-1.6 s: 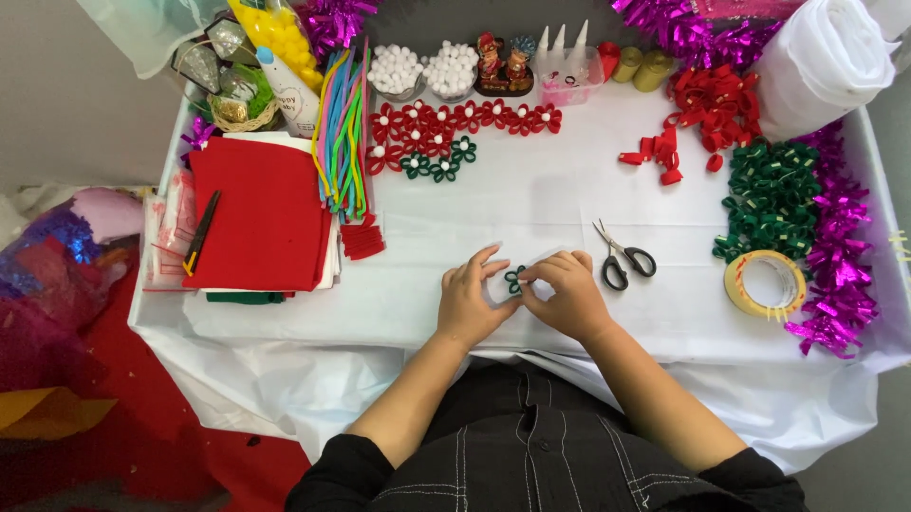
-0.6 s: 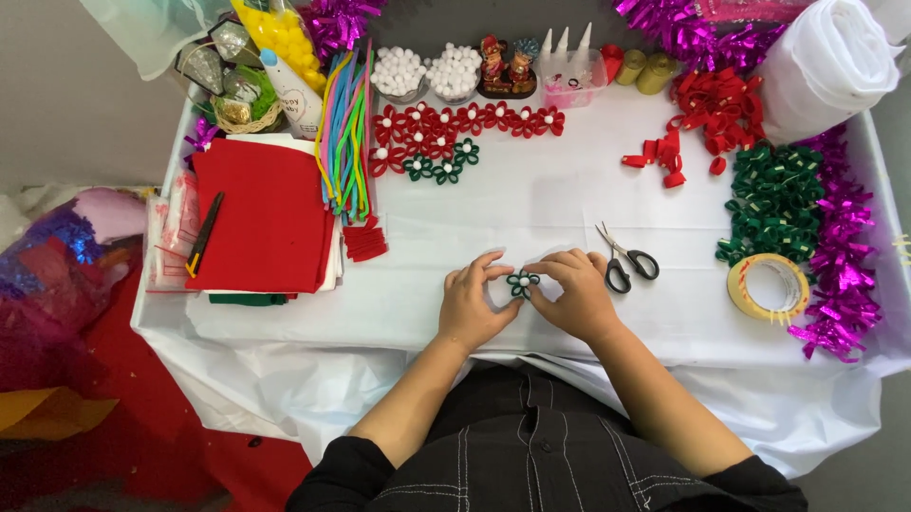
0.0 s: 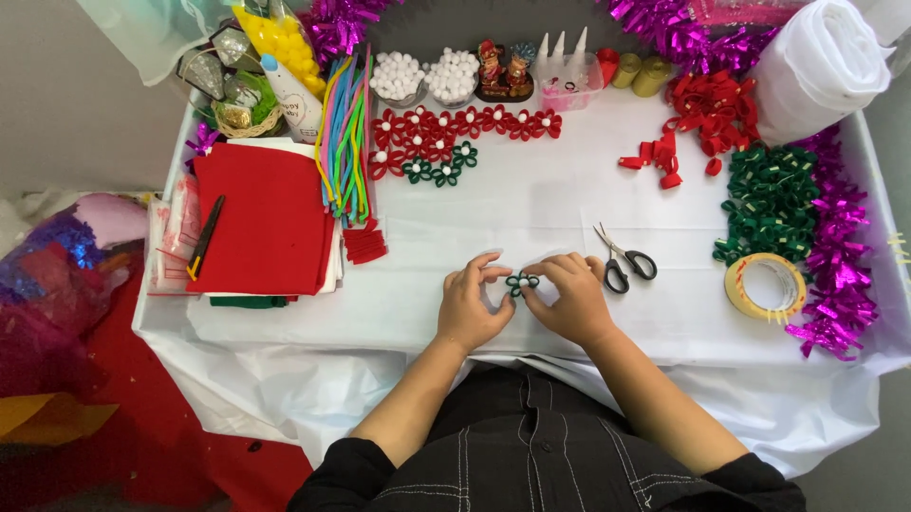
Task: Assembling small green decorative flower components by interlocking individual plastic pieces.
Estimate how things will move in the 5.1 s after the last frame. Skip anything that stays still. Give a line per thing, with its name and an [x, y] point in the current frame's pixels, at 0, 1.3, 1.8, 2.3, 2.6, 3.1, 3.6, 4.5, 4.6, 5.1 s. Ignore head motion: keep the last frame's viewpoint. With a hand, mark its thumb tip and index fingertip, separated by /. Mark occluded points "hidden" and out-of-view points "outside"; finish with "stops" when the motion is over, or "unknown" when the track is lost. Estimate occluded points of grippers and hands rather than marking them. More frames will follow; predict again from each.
green looped flower with white center: [521, 283] [515, 295] [518, 307] [518, 307] [515, 301] [496, 184] [490, 143] [473, 180] stops
left hand: [508, 300]/[499, 257] [491, 270]/[542, 250] [483, 310]/[546, 264] [484, 315]/[545, 264] [475, 307]/[540, 261] [444, 265]/[429, 234] [457, 268]/[440, 246] [456, 269]/[442, 253] stops
right hand: [528, 290]/[526, 275] [545, 332]/[544, 325] [558, 307]/[556, 304] [554, 310]/[553, 304] [523, 317]/[527, 320] [511, 189]/[515, 196] [501, 152]/[504, 154] [480, 192]/[485, 194] [480, 191]/[484, 194] [475, 190]/[477, 190]

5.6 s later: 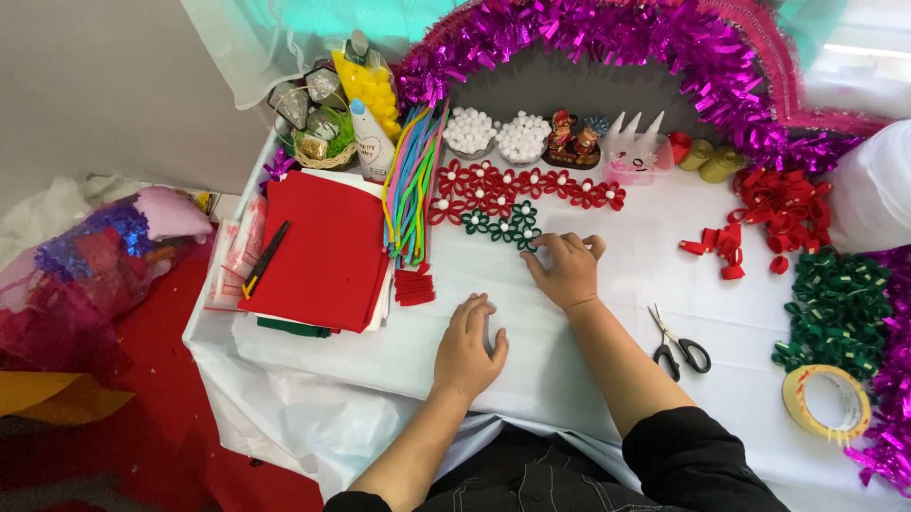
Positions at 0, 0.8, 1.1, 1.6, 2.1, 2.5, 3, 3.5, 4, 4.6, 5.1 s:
left hand: [502, 330]/[493, 311] [476, 238]/[470, 221] [496, 243]/[493, 239] [494, 243]/[493, 241] [488, 240]/[490, 240] [488, 237]/[489, 235] [497, 243]/[484, 228] [495, 240]/[495, 237] [493, 240]/[495, 235] [488, 243]/[487, 229] [490, 244]/[484, 229]

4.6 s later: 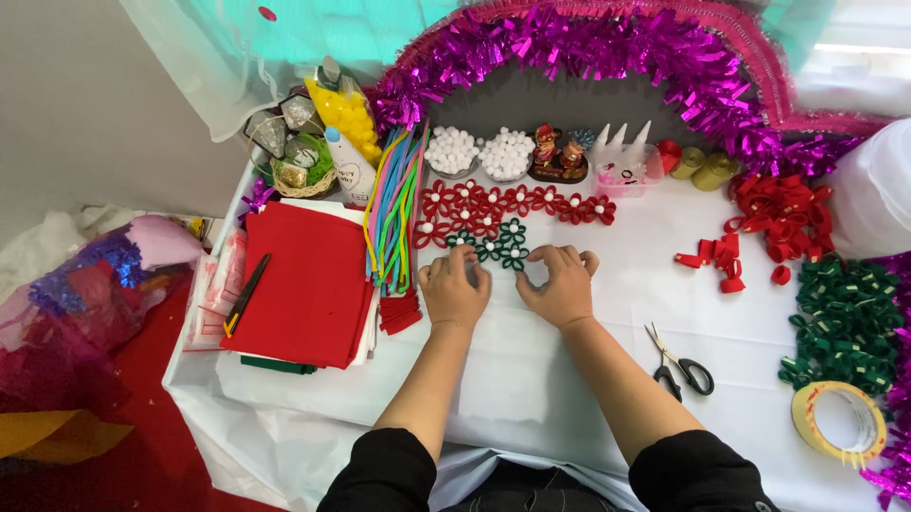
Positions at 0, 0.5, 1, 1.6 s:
left hand: [475, 267]/[472, 254] [477, 268]/[469, 253] [475, 266]/[476, 254] [475, 270]/[471, 280]

